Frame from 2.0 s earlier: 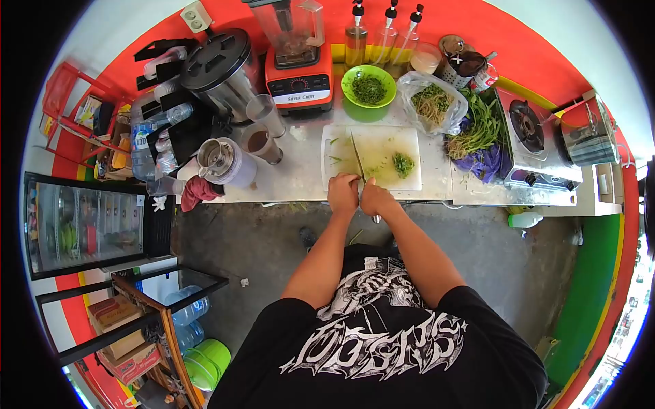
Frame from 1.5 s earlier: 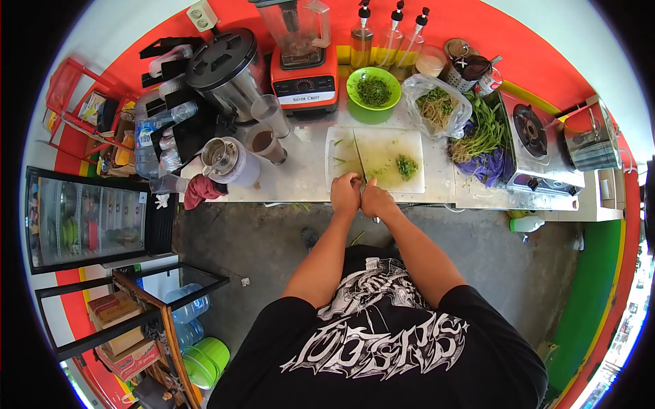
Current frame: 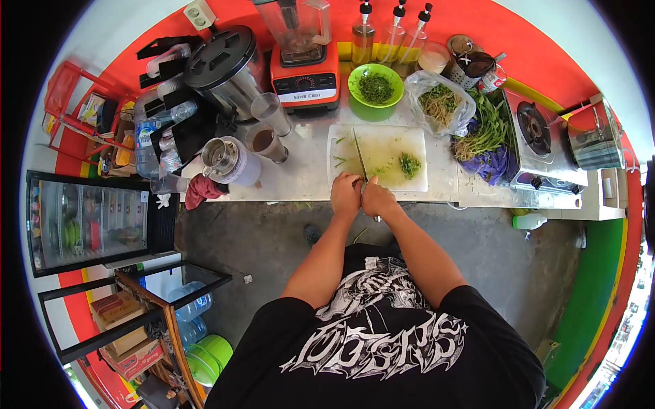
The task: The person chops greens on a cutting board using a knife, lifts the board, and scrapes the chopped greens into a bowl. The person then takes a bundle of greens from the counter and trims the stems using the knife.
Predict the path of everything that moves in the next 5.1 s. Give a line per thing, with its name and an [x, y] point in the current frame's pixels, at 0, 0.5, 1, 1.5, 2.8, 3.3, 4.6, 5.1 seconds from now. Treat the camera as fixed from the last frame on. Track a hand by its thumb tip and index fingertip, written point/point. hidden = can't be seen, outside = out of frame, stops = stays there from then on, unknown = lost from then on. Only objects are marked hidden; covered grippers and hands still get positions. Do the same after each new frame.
kitchen knife: [362, 164] [363, 165] [362, 164] [361, 166] [379, 169] [385, 161] [377, 164] [375, 161]
small bunch of green stems: [363, 180] hidden hidden hidden [348, 171] [360, 171] [367, 177] [368, 176]
left hand: [359, 178]/[359, 175] [360, 179]/[359, 177] [359, 178]/[358, 177] [360, 178]/[359, 177] [350, 166]/[349, 162] [361, 170]/[361, 166] [357, 179]/[365, 172] [355, 178]/[365, 171]
right hand: [368, 195]/[376, 185] [367, 193]/[376, 182] [369, 196]/[376, 188] [371, 197]/[377, 187] [384, 198]/[394, 187] [386, 190]/[395, 183] [383, 194]/[389, 186] [378, 191]/[385, 186]

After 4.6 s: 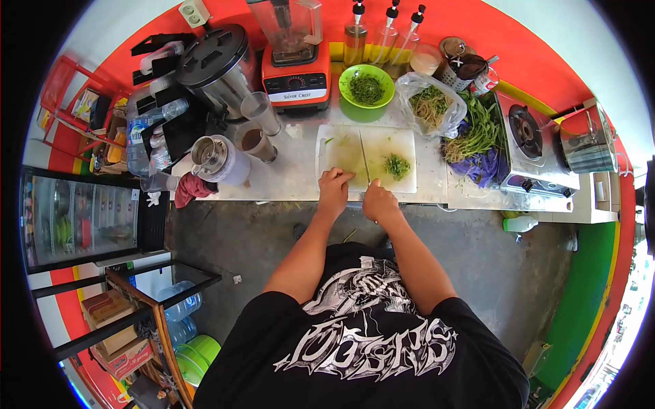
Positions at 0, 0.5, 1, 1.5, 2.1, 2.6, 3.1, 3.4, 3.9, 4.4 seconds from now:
kitchen knife: [365, 165] [364, 162] [362, 160] [360, 163] [359, 161] [358, 162] [355, 158] [354, 159] stops
right hand: [371, 195]/[377, 187] [366, 192]/[373, 186] [365, 189]/[372, 181] [362, 194]/[369, 185] [364, 190]/[369, 182] [365, 196]/[368, 188] [362, 194]/[366, 184] [362, 192]/[365, 180] [355, 197]/[363, 187] [356, 192]/[361, 185]

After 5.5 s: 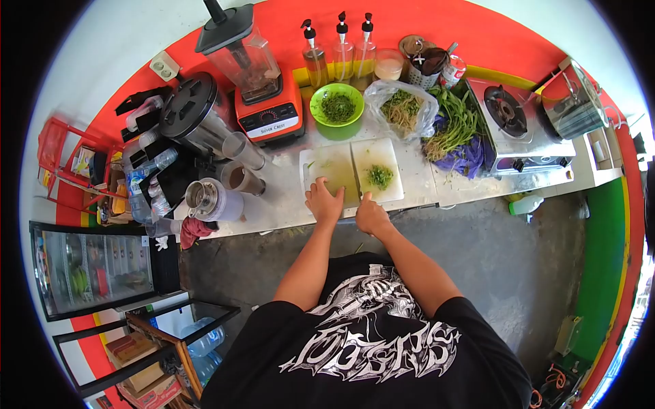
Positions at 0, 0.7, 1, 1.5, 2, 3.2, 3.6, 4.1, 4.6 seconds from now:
kitchen knife: [356, 176] [353, 177] [352, 176] [350, 177] [351, 174] [369, 173] [369, 173] [357, 180] [354, 178]
left hand: [341, 187]/[324, 177] [347, 187]/[322, 176] [347, 188]/[323, 175] [345, 188]/[323, 175] [341, 186]/[326, 179] [320, 168]/[318, 165] [346, 185]/[345, 182] stops
right hand: [363, 206]/[367, 201] [361, 204]/[366, 199] [360, 201]/[366, 192] [358, 205]/[363, 197] [352, 202]/[361, 197] [368, 203]/[379, 196] [369, 202]/[381, 194] [367, 207]/[372, 199] [368, 207]/[371, 197]

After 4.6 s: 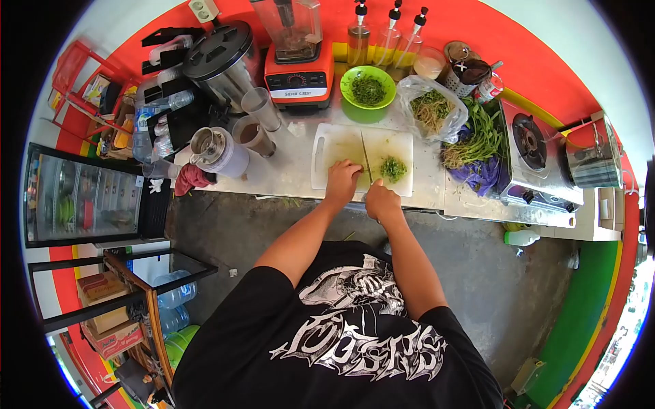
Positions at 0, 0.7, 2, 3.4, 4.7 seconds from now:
kitchen knife: [367, 164] [364, 162] [361, 163] [355, 163] [354, 165]
left hand: [358, 170]/[361, 167] [354, 169]/[360, 168] [355, 171]/[358, 169] [350, 174]/[350, 172] [344, 178]/[348, 175]
right hand: [374, 196]/[380, 187] [369, 192]/[376, 184] [363, 194]/[372, 186] [358, 195]/[366, 185] [359, 202]/[365, 190]

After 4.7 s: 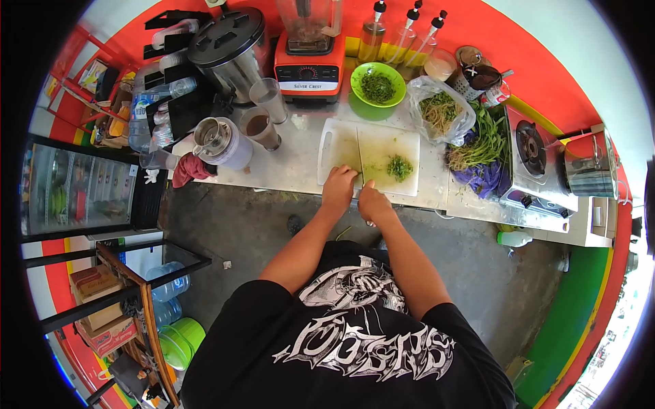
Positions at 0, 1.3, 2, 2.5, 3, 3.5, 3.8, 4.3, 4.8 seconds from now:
left hand: [352, 175]/[356, 172] [353, 173]/[354, 171] [351, 175]/[354, 173] [350, 174]/[352, 173] [349, 174]/[352, 171] [349, 173]/[351, 170] [350, 175]/[349, 172] [348, 171]/[347, 169] [337, 168]/[338, 166]
right hand: [365, 200]/[371, 187] [362, 190]/[366, 182] [360, 193]/[366, 185] [361, 192]/[367, 186] [360, 192]/[367, 187] [358, 195]/[365, 190] [358, 195]/[365, 187] [358, 195]/[366, 189] [358, 186]/[365, 181]

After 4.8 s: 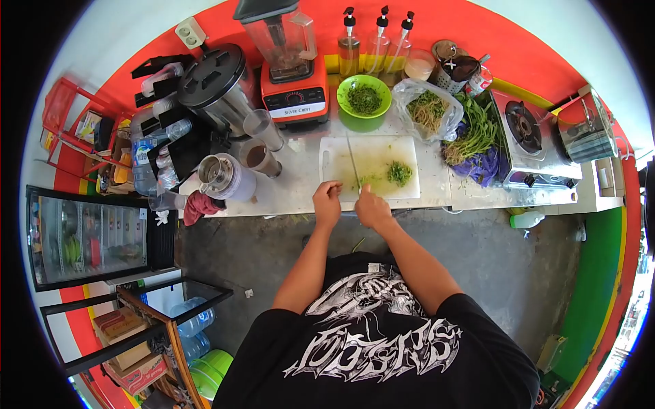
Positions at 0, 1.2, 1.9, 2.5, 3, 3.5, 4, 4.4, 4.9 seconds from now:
kitchen knife: [355, 171] [372, 177] [363, 183] [390, 136] [384, 134] [378, 98] [370, 126] [372, 110] [370, 116]
white cutting board: [368, 167] [371, 171] [360, 161] [360, 134] [358, 141] [361, 134] [359, 135] [363, 133] [368, 134]
pile of chopped greens: [399, 173] [399, 173] [402, 161] [389, 121] [372, 119] [359, 96] hidden hidden hidden
left hand: [339, 184]/[339, 182] [331, 170]/[325, 176] [326, 171]/[332, 173] [342, 161]/[340, 155] [364, 178]/[344, 163] [368, 160]/[350, 148] [369, 159]/[351, 149] [379, 161]/[359, 147] [375, 159]/[363, 151]
right hand: [362, 198]/[367, 192] [380, 211]/[389, 203] [388, 216]/[395, 210] [417, 154]/[425, 149] [416, 137]/[417, 131] [401, 102]/[403, 99] [400, 129]/[401, 122] [401, 120]/[392, 104] [399, 124]/[392, 108]

